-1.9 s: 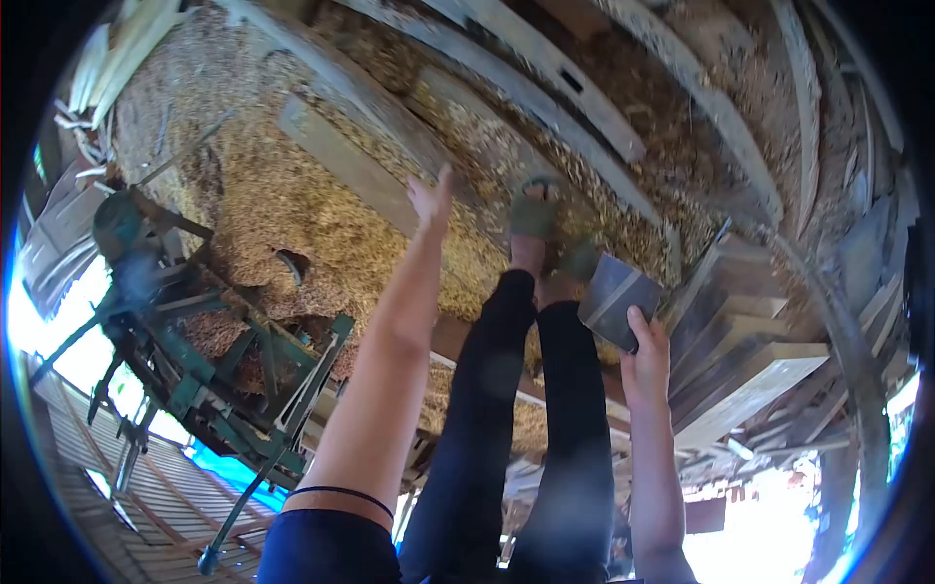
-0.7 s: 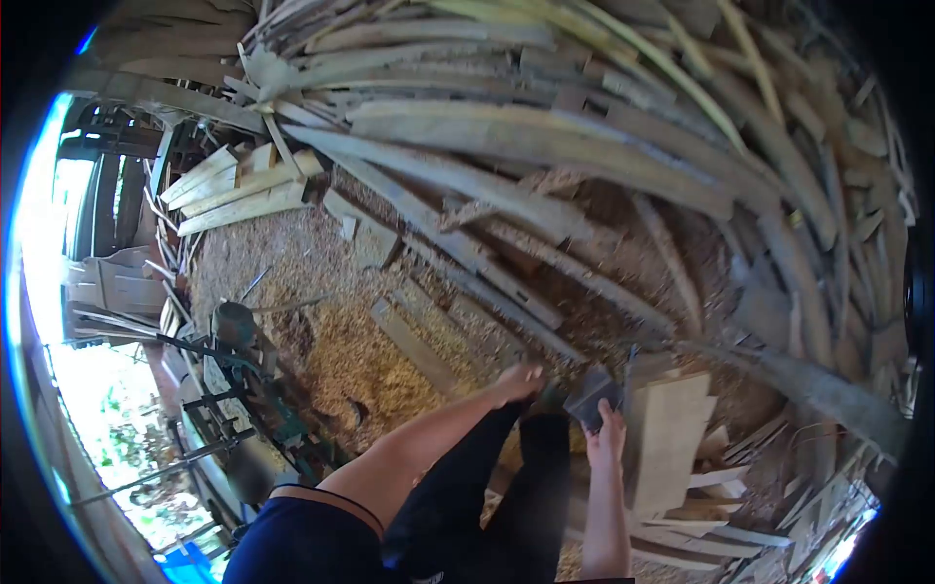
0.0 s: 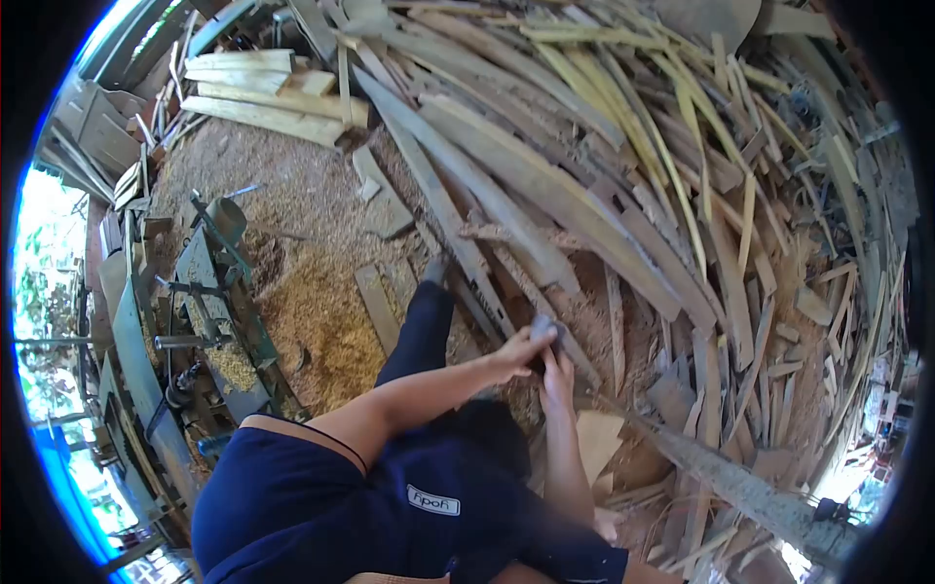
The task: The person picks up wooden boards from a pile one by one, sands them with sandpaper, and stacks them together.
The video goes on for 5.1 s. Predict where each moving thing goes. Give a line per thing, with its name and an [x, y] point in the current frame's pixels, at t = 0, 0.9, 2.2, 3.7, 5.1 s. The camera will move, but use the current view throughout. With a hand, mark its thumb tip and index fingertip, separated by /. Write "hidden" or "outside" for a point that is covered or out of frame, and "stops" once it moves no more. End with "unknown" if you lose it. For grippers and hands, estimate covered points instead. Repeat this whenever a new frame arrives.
dark sandpaper sheet: [545, 331] [401, 240] [426, 124] [490, 202] [550, 495]
long curved wooden plank: [467, 175] [467, 175] [426, 158] hidden hidden
left hand: [551, 334]/[549, 334] [398, 228]/[410, 236] [413, 108]/[431, 115] [500, 173]/[490, 183] unknown
right hand: [548, 346]/[541, 340] [510, 222]/[528, 210] [484, 258]/[512, 252] [487, 192]/[486, 191] [549, 485]/[542, 486]

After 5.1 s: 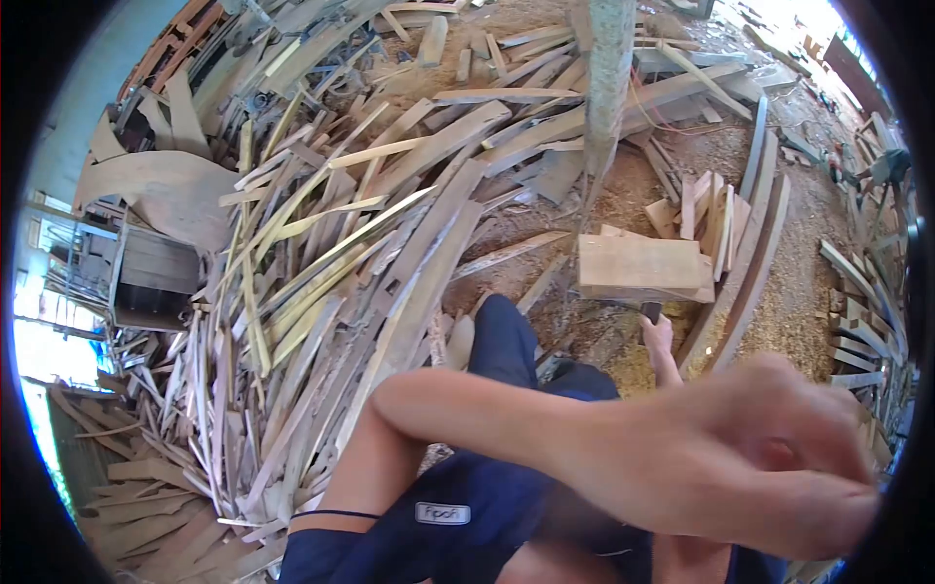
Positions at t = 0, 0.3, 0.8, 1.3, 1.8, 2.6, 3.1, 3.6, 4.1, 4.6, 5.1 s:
dark sandpaper sheet: [652, 311] [652, 370] [630, 347] [581, 324] [534, 383] [617, 395] [690, 394] [639, 317] [616, 249] stops
thin curved grey wood strip: [522, 378] [522, 378] [522, 378] [522, 378] [522, 378] [522, 378] [522, 378] [522, 378] [522, 378] [511, 385] [503, 385]
right hand: [640, 318]/[645, 320] [642, 367]/[647, 368] [620, 337]/[626, 344] [572, 315]/[573, 334] [528, 371]/[526, 387] [610, 388]/[612, 400] [685, 386]/[685, 390] [641, 323]/[644, 319] [616, 262]/[620, 253] [621, 261]/[631, 259] [617, 260]/[623, 251]

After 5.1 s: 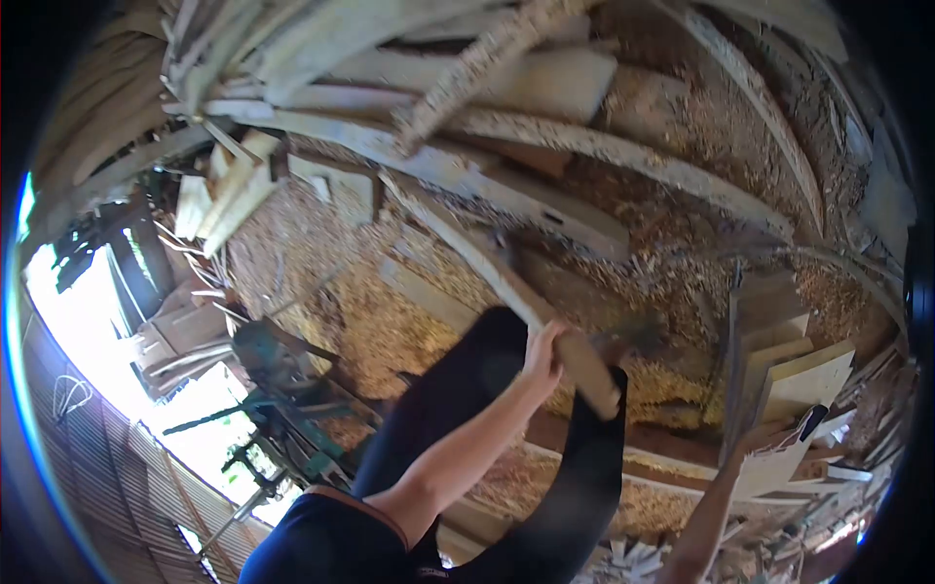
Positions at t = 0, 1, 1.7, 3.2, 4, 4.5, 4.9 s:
dark sandpaper sheet: [812, 422] [786, 471] [716, 535] [730, 527] [796, 464] [794, 468] [791, 469]
right hand: [796, 418]/[806, 421] [743, 494]/[779, 465] [700, 550]/[717, 529] [716, 531]/[728, 523] [770, 469]/[785, 464] stops

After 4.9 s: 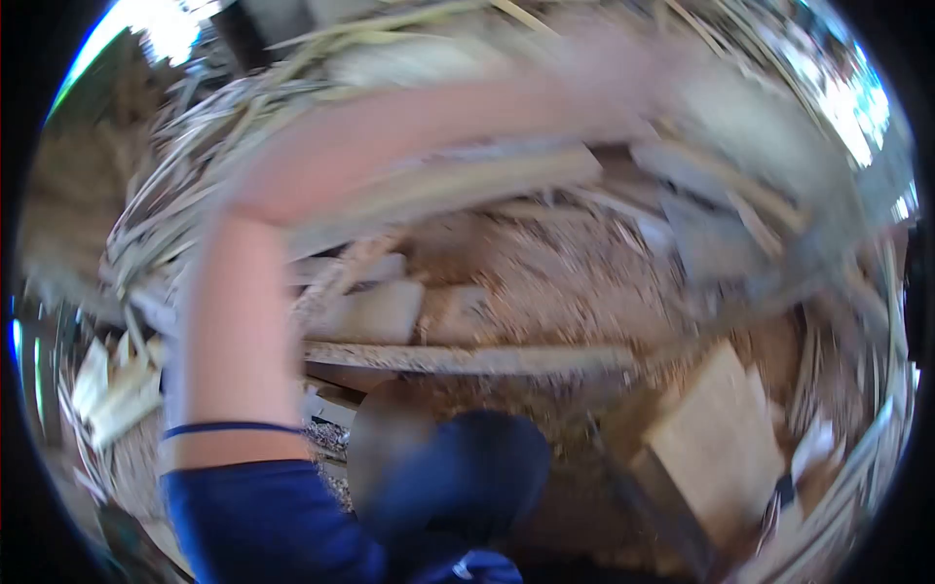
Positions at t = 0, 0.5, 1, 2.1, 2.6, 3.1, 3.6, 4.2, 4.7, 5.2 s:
dark sandpaper sheet: [785, 491] [785, 483] [784, 482] [780, 482] [781, 488] [782, 492] [782, 496] [787, 502] [778, 511] [787, 533]
sawdust-covered curved slat: [460, 358] [460, 358] [458, 374] [523, 306] hidden hidden hidden hidden hidden hidden
wide smooth tan board: [719, 445] [719, 445] [719, 445] [719, 445] [719, 445] [719, 445] [719, 445] [719, 445] [730, 485] [733, 483]
left hand: [586, 86]/[622, 29] [512, 288]/[523, 255] [509, 383]/[534, 356] [557, 310]/[563, 270] unknown

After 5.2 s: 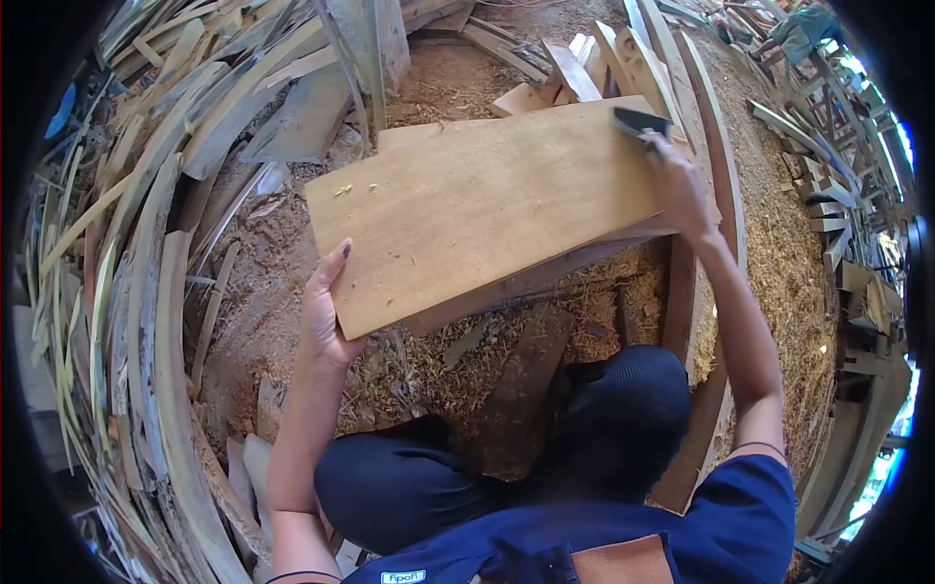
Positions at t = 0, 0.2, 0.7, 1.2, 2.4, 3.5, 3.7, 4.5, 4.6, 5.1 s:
dark sandpaper sheet: [641, 126] [492, 170] [715, 143] [710, 81] [735, 144] [716, 169] [691, 156] [289, 236] [395, 124] [575, 90]
wide smooth tan board: [489, 209] [507, 207] [504, 208] [477, 196] [286, 290] [268, 301] stops
wide pale board with dark streak: [416, 134] [416, 134] [416, 134] [416, 134] [416, 134] [542, 182] [526, 179] [465, 174] [449, 188] [449, 189]
left hand: [346, 245]/[361, 238] [340, 243]/[358, 236] [335, 260]/[365, 245] [292, 308]/[313, 286] [230, 376]/[239, 363] [391, 203]/[388, 190] [345, 213]/[348, 199] [341, 280]/[337, 250] [339, 278]/[341, 251] [335, 265]/[340, 248]
right hand: [647, 162]/[639, 149] [531, 214]/[504, 183] [711, 145]/[705, 146] [726, 88]/[702, 84] [745, 141]/[732, 139] [711, 174]/[713, 176] [688, 162]/[685, 166] [331, 304]/[298, 253] [399, 176]/[387, 151] [518, 147]/[510, 133]

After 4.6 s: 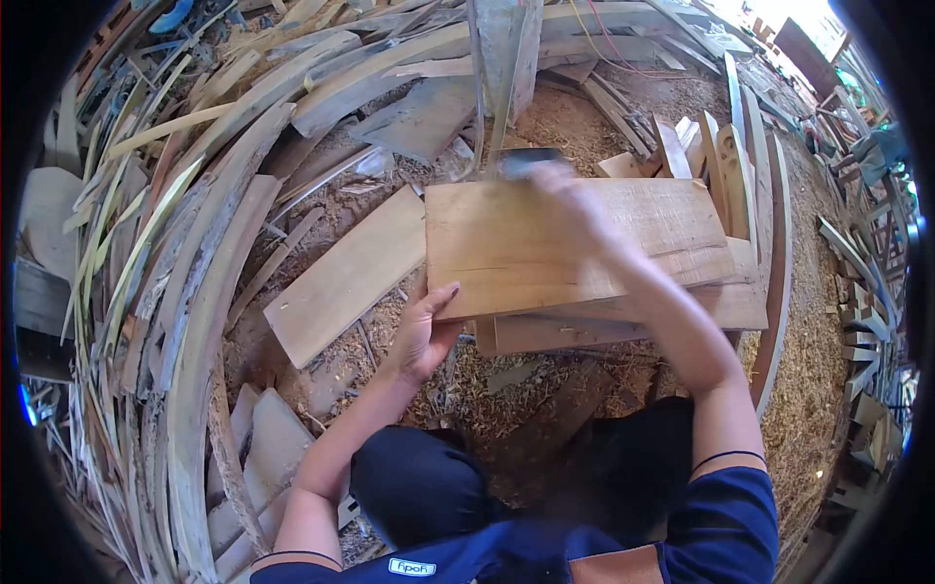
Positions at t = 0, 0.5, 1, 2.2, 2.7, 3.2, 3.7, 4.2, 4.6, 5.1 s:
dark sandpaper sheet: [532, 164] [686, 187] [713, 198] [719, 236] [674, 227] [713, 210] [746, 244] [748, 252] [739, 237] [732, 240]
wide pale board with dark streak: [577, 242] [576, 240] [599, 245] [595, 246] [600, 248] [603, 247] [624, 241] [527, 207] [336, 236] [336, 275]
left hand: [450, 283]/[452, 259] [448, 270]/[449, 256] [442, 267]/[447, 254] [446, 273]/[447, 256] [444, 271]/[450, 256] [436, 267]/[451, 266] [449, 241]/[460, 245] [391, 226]/[408, 217] [239, 313]/[248, 294] [259, 338]/[268, 334]
right hand: [521, 211]/[516, 185] [627, 221]/[623, 206] [714, 224]/[715, 208] [700, 256]/[695, 240] [660, 254]/[652, 239] [693, 239]/[686, 226] [742, 250]/[734, 255] [751, 249]/[748, 251] [736, 241]/[733, 246] [725, 239]/[727, 243]

